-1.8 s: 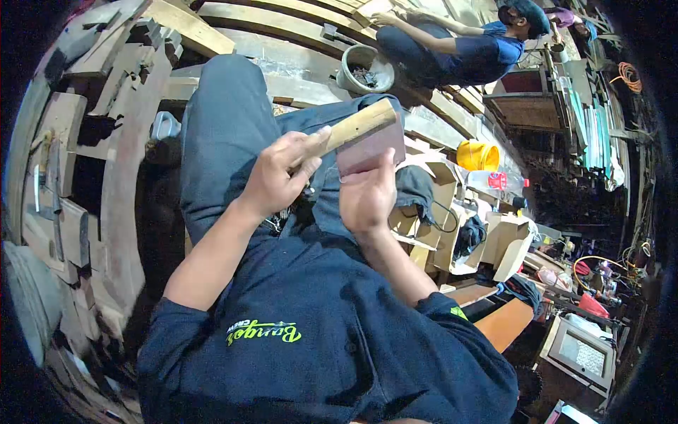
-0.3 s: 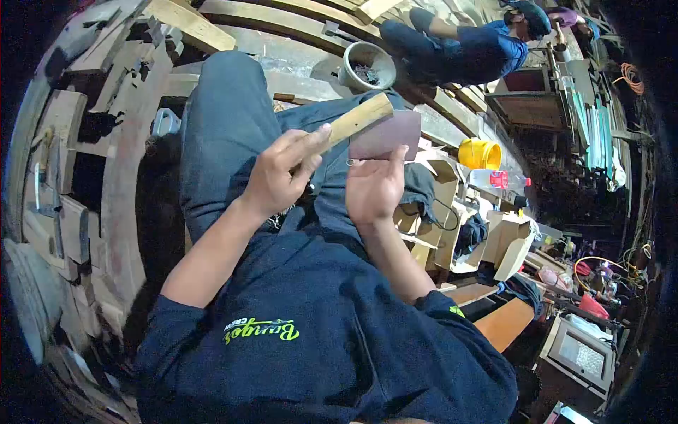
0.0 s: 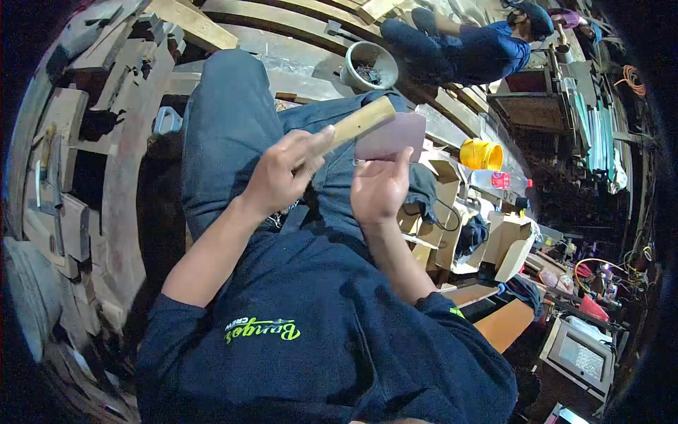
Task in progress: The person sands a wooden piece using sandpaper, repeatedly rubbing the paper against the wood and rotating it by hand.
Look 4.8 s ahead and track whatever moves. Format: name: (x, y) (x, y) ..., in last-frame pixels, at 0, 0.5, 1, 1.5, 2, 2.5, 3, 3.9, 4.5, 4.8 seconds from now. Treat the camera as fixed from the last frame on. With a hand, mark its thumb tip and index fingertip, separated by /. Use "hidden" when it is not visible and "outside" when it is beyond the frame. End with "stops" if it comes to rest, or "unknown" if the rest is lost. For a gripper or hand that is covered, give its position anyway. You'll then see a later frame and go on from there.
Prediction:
light wooden stick: (342, 131) (341, 134) (349, 154) (350, 153) (204, 121) (170, 132) (185, 138) (184, 140) (196, 142) (190, 139)
reddish-brown sandpaper sheet: (391, 138) (390, 140) (402, 144) (396, 128) (242, 103) (202, 105) (211, 107) stops
left hand: (321, 160)/(329, 129) (321, 161)/(332, 130) (325, 175)/(338, 147) (327, 178)/(341, 150) (201, 158)/(197, 125) (173, 165)/(160, 139) (184, 174)/(173, 148) (188, 180)/(173, 154) (195, 181)/(185, 152) (187, 174)/(177, 147)
right hand: (414, 148)/(395, 125) (413, 149)/(392, 125) (417, 156)/(395, 137) (416, 138)/(390, 120) (265, 97)/(231, 103) (206, 105)/(182, 116) (213, 105)/(186, 122) (216, 103)/(189, 123) (214, 106)/(191, 125) (222, 100)/(189, 123)

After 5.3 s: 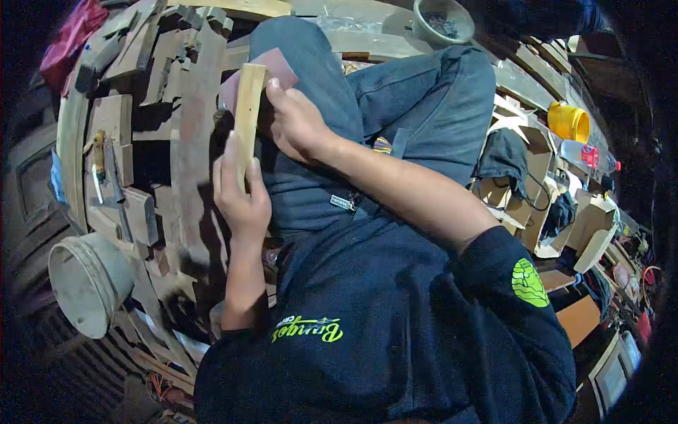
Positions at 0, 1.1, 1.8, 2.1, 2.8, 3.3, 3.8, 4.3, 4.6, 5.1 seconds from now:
light wooden stick: (246, 122) (248, 119) (254, 128) (250, 122) (239, 131) (190, 155) (213, 160) (196, 166) (141, 188) (205, 147)
reddish-brown sandpaper sheet: (261, 81) (262, 80) (267, 84) (264, 89) (257, 93) (219, 142) (239, 199) (228, 199) (304, 93) (340, 125)
left hand: (252, 160)/(234, 134) (252, 158)/(235, 131) (259, 166)/(243, 139) (255, 162)/(237, 133) (247, 171)/(224, 147) (203, 177)/(193, 164) (217, 177)/(211, 164) (190, 185)/(204, 165) (150, 203)/(150, 177) (218, 173)/(203, 146)
right hand: (266, 82)/(248, 100) (270, 79)/(245, 94) (269, 82)/(252, 110) (267, 89)/(246, 105) (257, 103)/(258, 143) (224, 153)/(234, 169) (257, 222)/(243, 202) (231, 226)/(241, 201) (323, 69)/(301, 72) (335, 115)/(313, 109)

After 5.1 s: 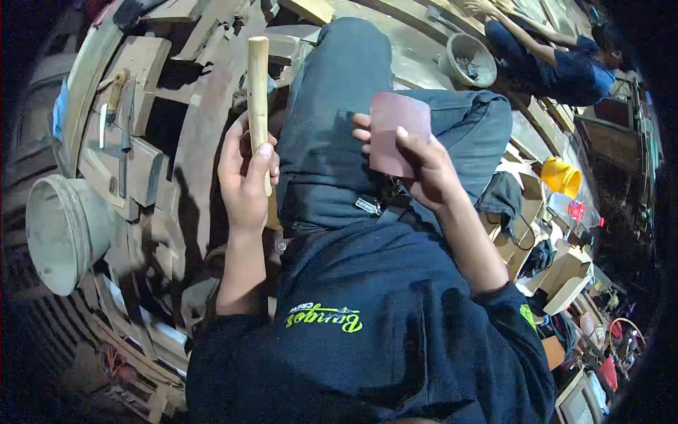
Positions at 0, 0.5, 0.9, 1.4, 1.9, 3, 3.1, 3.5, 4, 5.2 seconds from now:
light wooden stick: (258, 113) (317, 114) (368, 155) (346, 130) (342, 146) (373, 171) (348, 141) (378, 157) (339, 148) (391, 160)
reddish-brown sandpaper sheet: (398, 134) (396, 141) (401, 137) (368, 155) (380, 150) (418, 122) (390, 147) (420, 125) (450, 119) (420, 114)
left hand: (266, 144)/(254, 112) (306, 147)/(296, 112) (345, 186)/(346, 150) (335, 163)/(330, 124) (329, 176)/(324, 139) (355, 198)/(357, 163) (335, 175)/(329, 137) (357, 190)/(355, 151) (327, 164)/(334, 146) (376, 191)/(389, 148)
right hand: (403, 123)/(374, 113) (417, 120)/(373, 116) (437, 116)/(381, 100) (392, 139)/(361, 131) (400, 131)/(352, 127) (456, 119)/(396, 94) (406, 135)/(366, 124) (457, 125)/(395, 97) (486, 120)/(447, 90) (454, 124)/(409, 103)

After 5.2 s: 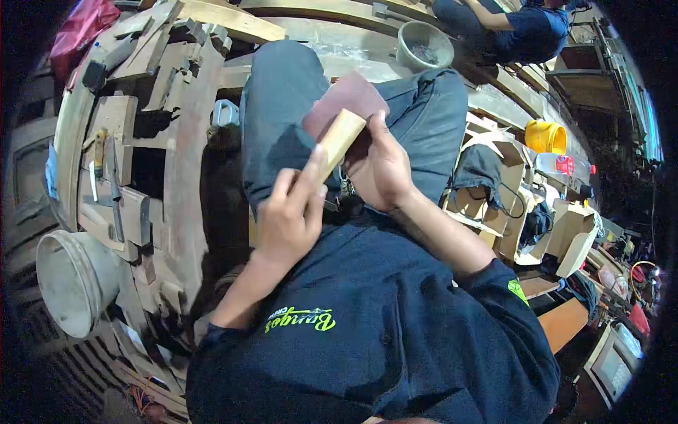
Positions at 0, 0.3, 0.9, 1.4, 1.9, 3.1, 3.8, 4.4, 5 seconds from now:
light wooden stick: (326, 159) (298, 132) (300, 137) (298, 134) (313, 142) (317, 147) (264, 154) (281, 147) (300, 138)
reddish-brown sandpaper sheet: (346, 109) (338, 126) (337, 126) (337, 125) (342, 118) (354, 109) (348, 137) (350, 124) (362, 115)
left hand: (321, 191)/(320, 148) (302, 162)/(292, 122) (303, 171)/(295, 129) (301, 166)/(290, 124) (311, 174)/(301, 134) (319, 175)/(313, 131) (255, 149)/(281, 126) (269, 146)/(291, 129) (300, 146)/(300, 129)
right hand: (380, 108)/(336, 102) (366, 118)/(324, 114) (350, 128)/(316, 135) (360, 125)/(320, 130) (358, 123)/(319, 134) (372, 115)/(330, 112) (343, 137)/(328, 127) (344, 131)/(332, 106) (364, 119)/(355, 104)

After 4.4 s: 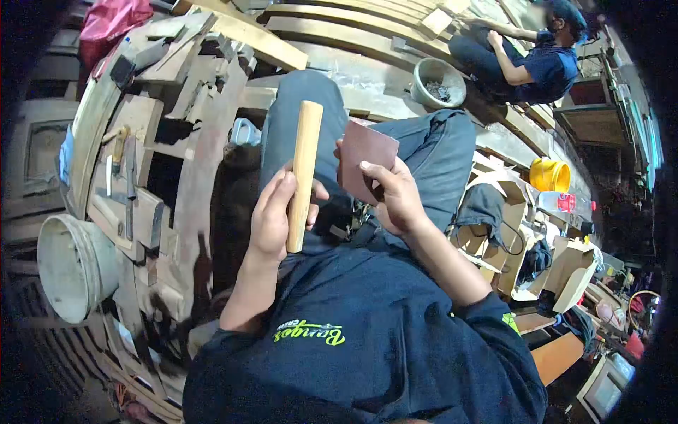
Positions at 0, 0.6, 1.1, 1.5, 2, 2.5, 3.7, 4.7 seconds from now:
light wooden stick: (303, 175) (322, 169) (331, 161) (337, 168) (325, 165) (341, 166) (367, 183) (338, 193)
reddish-brown sandpaper sheet: (367, 160) (380, 154) (385, 158) (395, 157) (393, 151) (384, 152) (379, 128) (386, 163)
left hand: (293, 173)/(313, 159) (322, 176)/(321, 160) (339, 177)/(326, 152) (342, 182)/(331, 159) (328, 182)/(314, 164) (344, 185)/(341, 143) (362, 200)/(366, 164) (337, 175)/(348, 163)
right hand: (361, 166)/(352, 142) (381, 158)/(374, 142) (380, 164)/(372, 150) (385, 164)/(379, 153) (396, 151)/(392, 137) (415, 139)/(376, 127) (429, 140)/(381, 130) (411, 147)/(373, 137)

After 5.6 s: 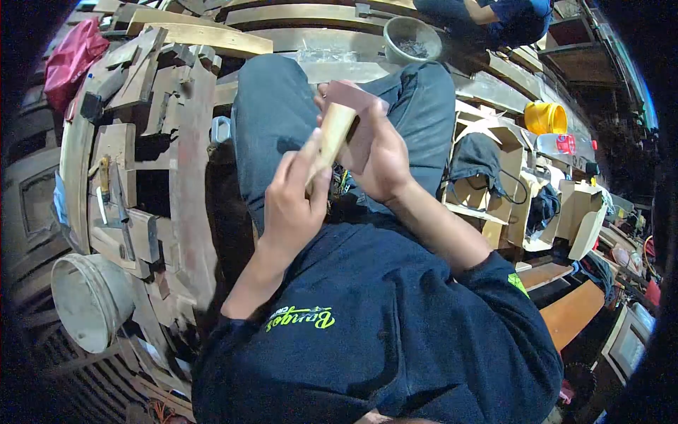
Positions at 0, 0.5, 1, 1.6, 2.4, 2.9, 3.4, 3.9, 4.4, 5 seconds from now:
light wooden stick: (325, 151) (326, 152) (320, 144) (323, 149) (333, 151) (342, 146) (341, 148) (337, 142) (353, 145) (355, 145)
reddish-brown sandpaper sheet: (353, 122) (350, 126) (343, 129) (343, 128) (359, 129) (370, 126) (370, 127) (367, 127) (373, 118) (369, 114)
left hand: (325, 170)/(319, 134) (327, 168)/(321, 134) (321, 160)/(312, 124) (323, 165)/(317, 131) (330, 154)/(329, 118) (306, 140)/(301, 117) (305, 140)/(297, 122) (336, 171)/(335, 131) (344, 175)/(348, 134) (346, 177)/(349, 135)
right hand: (383, 95)/(339, 82) (377, 99)/(332, 93) (370, 102)/(321, 96) (370, 103)/(327, 94) (352, 112)/(340, 101) (364, 107)/(354, 94) (363, 107)/(354, 93) (403, 98)/(348, 90) (415, 106)/(364, 86) (409, 101)/(357, 85)

